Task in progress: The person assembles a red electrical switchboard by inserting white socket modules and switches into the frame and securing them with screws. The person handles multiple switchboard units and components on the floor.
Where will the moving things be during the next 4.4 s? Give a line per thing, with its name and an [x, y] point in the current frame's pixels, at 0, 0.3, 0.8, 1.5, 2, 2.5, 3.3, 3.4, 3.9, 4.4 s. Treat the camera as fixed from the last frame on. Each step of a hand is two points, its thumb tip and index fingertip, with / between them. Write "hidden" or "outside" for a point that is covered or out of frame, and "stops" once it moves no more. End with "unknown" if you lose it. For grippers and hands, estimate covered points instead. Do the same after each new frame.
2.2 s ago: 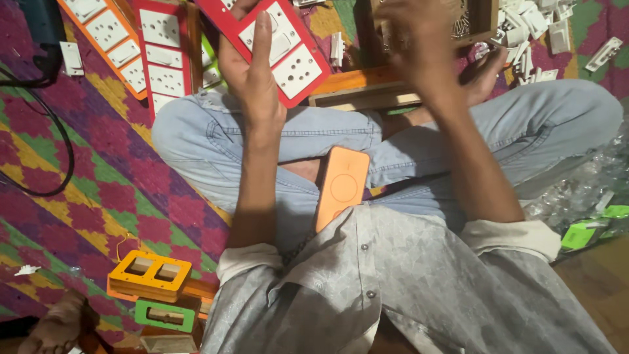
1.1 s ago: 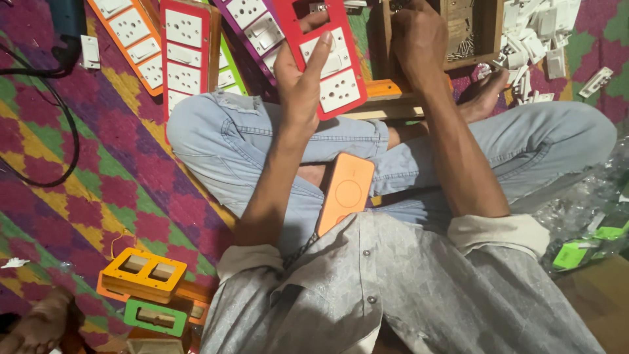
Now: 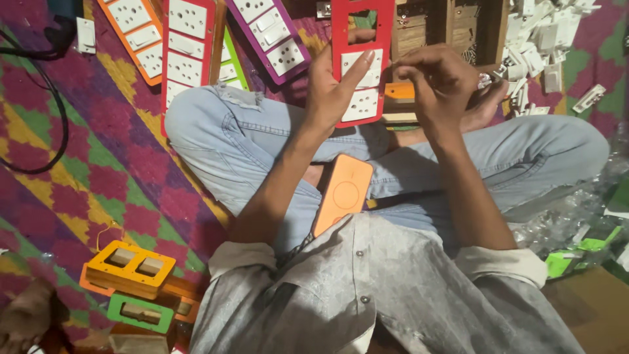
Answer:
red switchboard faceplate: [362, 45] [366, 53] [377, 59] [376, 61] [366, 53] [339, 27] [390, 89] [389, 90] [344, 49] [352, 51]
left hand: [370, 56]/[370, 37] [375, 64]/[375, 44] [385, 73]/[385, 53] [381, 73]/[378, 49] [374, 65]/[369, 39] [340, 45]/[310, 6] [383, 122]/[409, 70] [385, 120]/[403, 68] [346, 57]/[345, 24] [324, 37]/[365, 26]
right hand: [401, 63]/[405, 57] [386, 71]/[396, 66] [386, 74]/[394, 53] [383, 72]/[402, 59] [386, 69]/[392, 40] [376, 76]/[367, 63] [461, 52]/[447, 78] [481, 38]/[458, 63] [421, 56]/[419, 48] [411, 51]/[415, 51]

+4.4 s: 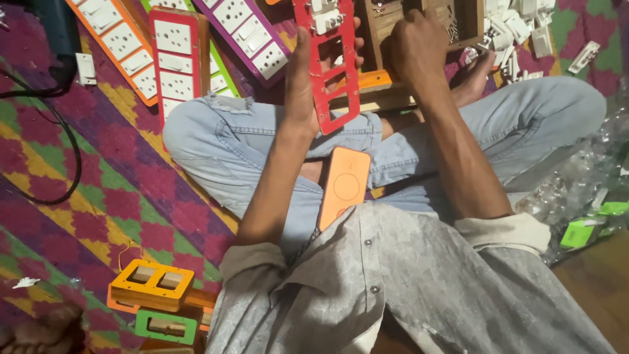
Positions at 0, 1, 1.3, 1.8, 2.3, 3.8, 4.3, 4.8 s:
red switchboard faceplate: [329, 41] [345, 52] [346, 51] [346, 51] [342, 49] [336, 52] stops
left hand: [299, 31]/[339, 15] [313, 39]/[357, 38] [314, 40]/[362, 41] [313, 39]/[365, 40] [307, 39]/[360, 41] [299, 44]/[353, 46] stops
right hand: [394, 36]/[398, 35] [367, 41]/[370, 26] [365, 41]/[368, 26] [363, 42]/[368, 27] [353, 60]/[367, 42] [347, 59]/[356, 33] stops

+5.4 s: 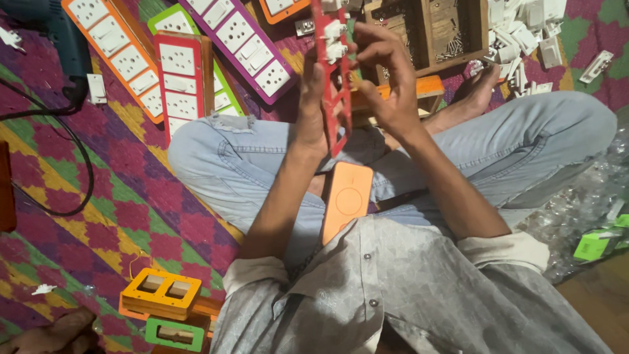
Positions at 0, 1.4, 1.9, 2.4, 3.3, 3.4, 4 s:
red switchboard faceplate: [334, 67] [349, 67] [345, 65] [342, 61] [331, 54] [331, 55] [345, 60]
white socket module: hidden hidden hidden outside [408, 36] [404, 41] [366, 52]
left hand: [312, 69]/[336, 44] [338, 71]/[324, 51] [331, 67]/[320, 50] [328, 68]/[312, 47] [327, 71]/[314, 51] [328, 71]/[315, 52] [340, 80]/[332, 64]

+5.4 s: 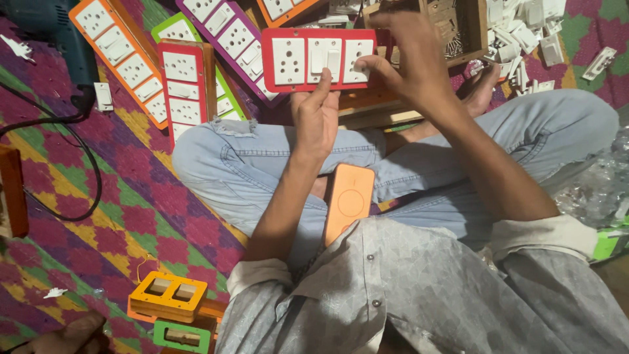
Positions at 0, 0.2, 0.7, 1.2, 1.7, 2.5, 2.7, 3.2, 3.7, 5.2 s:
red switchboard faceplate: [341, 60] [341, 62] [316, 66] [319, 69] [321, 68] [326, 71] [325, 71] [327, 71] [325, 70] [333, 75]
white socket module: [358, 61] [357, 66] [331, 77] [334, 81] [334, 82] [340, 84] [340, 84] [340, 86] [340, 85] [346, 88]
left hand: [324, 73]/[327, 59] [334, 78]/[330, 61] [322, 66]/[310, 45] [327, 69]/[319, 47] [328, 72]/[320, 42] [337, 76]/[325, 43] [336, 77]/[324, 42] [339, 77]/[327, 44] [337, 78]/[324, 43] [347, 78]/[343, 53]
right hand: [356, 63]/[375, 24] [359, 68]/[378, 38] [407, 25]/[412, 21] [413, 34]/[415, 31] [413, 41]/[416, 38] [412, 37]/[416, 37] [414, 33]/[416, 34] [416, 29]/[418, 29] unknown

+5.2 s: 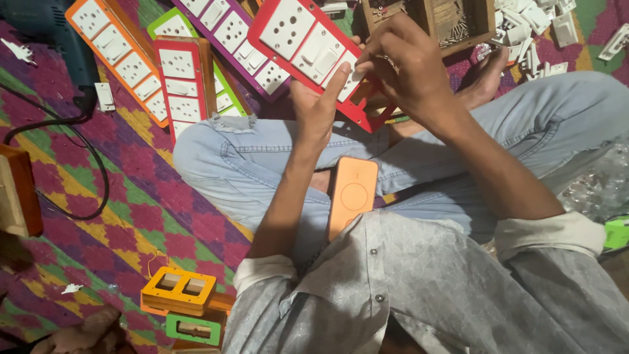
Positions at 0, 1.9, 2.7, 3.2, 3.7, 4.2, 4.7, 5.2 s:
red switchboard faceplate: [332, 65] [325, 46] [313, 57] [341, 59] [344, 63] [349, 66] [334, 62] [332, 62]
white socket module: [346, 78] hidden [307, 35] [341, 43] [343, 46] [348, 49] [332, 43] [329, 44]
left hand: [347, 67]/[342, 41] [347, 86]/[313, 35] [270, 61]/[322, 24] [301, 62]/[353, 48] [302, 66]/[352, 55] [306, 67]/[361, 60] [291, 66]/[347, 51] [286, 67]/[345, 53]
right hand: [361, 65]/[372, 59] [423, 40]/[428, 36] [393, 36]/[401, 34] [375, 39]/[381, 27] [366, 47]/[366, 35] [364, 48]/[378, 38] [356, 63]/[352, 43] [352, 62]/[344, 51]

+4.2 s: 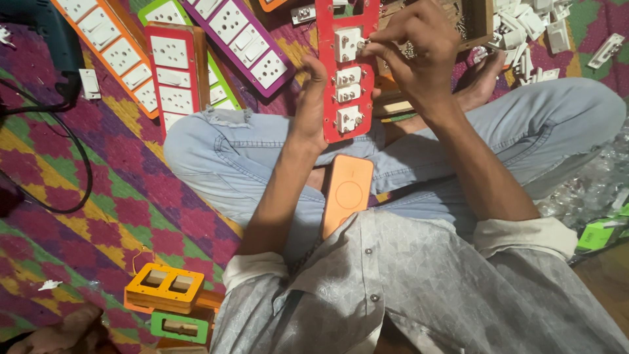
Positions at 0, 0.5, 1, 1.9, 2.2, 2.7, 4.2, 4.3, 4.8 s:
red switchboard faceplate: [347, 62] [333, 57] [330, 57] [329, 58] [329, 58] [343, 36] [334, 63] [335, 64] [337, 68]
white socket module: [347, 45] [331, 38] [328, 38] [327, 40] [327, 39] [338, 17] [331, 46] [333, 47] [335, 52]
left hand: [304, 61]/[359, 56] [288, 59]/[345, 47] [283, 60]/[344, 49] [285, 61]/[344, 48] [285, 62]/[341, 49] [306, 57]/[304, 20] [332, 52]/[327, 32] [333, 55]/[328, 34] [336, 60]/[329, 42]
right hand: [363, 45]/[378, 35] [354, 59]/[352, 38] [350, 58]/[343, 47] [353, 56]/[352, 42] [354, 57]/[356, 30] [353, 56]/[358, 6] [397, 36]/[403, 30] [398, 27]/[403, 21] [375, 53]/[374, 49]

